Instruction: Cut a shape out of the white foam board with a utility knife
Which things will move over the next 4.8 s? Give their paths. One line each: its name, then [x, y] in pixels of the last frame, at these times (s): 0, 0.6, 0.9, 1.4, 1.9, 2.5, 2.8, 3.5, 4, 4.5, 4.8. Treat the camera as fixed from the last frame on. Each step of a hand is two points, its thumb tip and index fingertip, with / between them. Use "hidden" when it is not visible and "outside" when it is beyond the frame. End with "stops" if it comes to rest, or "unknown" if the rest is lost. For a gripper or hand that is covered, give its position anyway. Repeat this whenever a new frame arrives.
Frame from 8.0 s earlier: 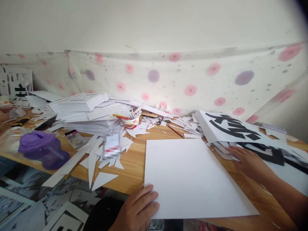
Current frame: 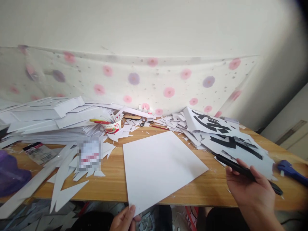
white foam board sheet: hidden [159, 163] [159, 159] [157, 160] [155, 157] [153, 158] stops
black utility knife: [248, 174] [253, 175] [251, 173] [217, 170] [175, 186] [167, 189] [166, 190] [164, 195] [164, 198] [167, 199] [167, 201]
right hand: [249, 168]/[241, 160] [254, 169]/[246, 163] [256, 171]/[248, 166] [218, 162]/[212, 161] [160, 179]/[162, 172] [154, 178]/[156, 174] [153, 179]/[156, 173] [152, 183]/[154, 177] [154, 186]/[154, 179] [156, 189]/[155, 180] [157, 191]/[155, 182]

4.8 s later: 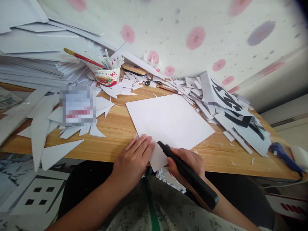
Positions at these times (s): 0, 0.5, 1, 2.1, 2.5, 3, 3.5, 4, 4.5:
white foam board sheet: [167, 127] [169, 127] [172, 128] [177, 129] [177, 129] [174, 128] [167, 126] stops
black utility knife: [187, 173] [189, 177] [194, 184] [211, 210] [217, 221] [206, 150] [186, 156] [185, 157] [189, 147]
left hand: [147, 154]/[154, 143] [145, 155]/[154, 144] [137, 159]/[153, 144] [139, 159]/[154, 145] [138, 160]/[153, 144] [143, 158]/[155, 146] [145, 154]/[154, 144] stops
right hand: [170, 160]/[171, 152] [173, 163]/[172, 156] [177, 168]/[176, 161] [188, 187]/[190, 181] [193, 193]/[194, 191] [184, 142]/[186, 137] [165, 144]/[168, 140] [163, 143]/[167, 142] [164, 136]/[168, 137]

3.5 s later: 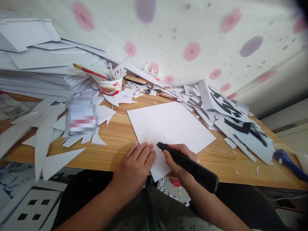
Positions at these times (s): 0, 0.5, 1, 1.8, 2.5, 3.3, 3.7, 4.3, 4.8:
black utility knife: [188, 164] [186, 166] [190, 155] [186, 166] [182, 177] [183, 181] [186, 181] [189, 186] [193, 191]
right hand: [166, 151]/[169, 148] [164, 151]/[168, 150] [165, 144]/[169, 144] [163, 150]/[166, 150] [162, 158]/[164, 155] [166, 161]/[165, 158] [168, 163]/[165, 159] [170, 168]/[167, 163] [172, 171]/[170, 166]

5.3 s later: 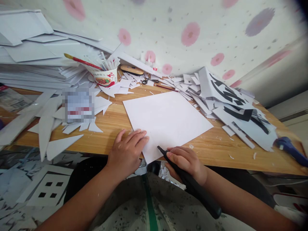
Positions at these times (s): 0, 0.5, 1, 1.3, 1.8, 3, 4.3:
white foam board sheet: [164, 123] [165, 122] [168, 124] [164, 135] stops
black utility knife: [188, 180] [197, 189] [248, 186] [244, 163] [239, 157] [230, 152] [230, 154]
left hand: [135, 150]/[149, 140] [136, 149]/[148, 139] [138, 155]/[150, 141] [145, 175]/[143, 180] [142, 180]/[130, 183] [100, 185]/[87, 207] unknown
right hand: [168, 162]/[166, 157] [175, 168]/[171, 165] [207, 178]/[207, 166] [217, 153]/[210, 149] [210, 149]/[203, 146] [212, 146]/[208, 144] [204, 143]/[199, 144]

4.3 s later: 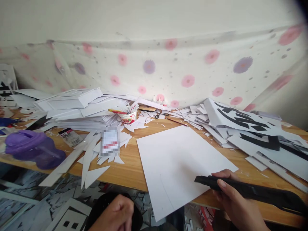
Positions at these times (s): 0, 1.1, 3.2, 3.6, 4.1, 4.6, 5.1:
black utility knife: [250, 192] [252, 184] [251, 183] [252, 182] [255, 184] [257, 181] [266, 182]
right hand: [217, 177]/[215, 178] [223, 170]/[221, 171] [223, 170]/[221, 170] [224, 170]/[224, 169] [226, 170]/[225, 169] [232, 166]/[226, 167] [258, 168]/[240, 162]

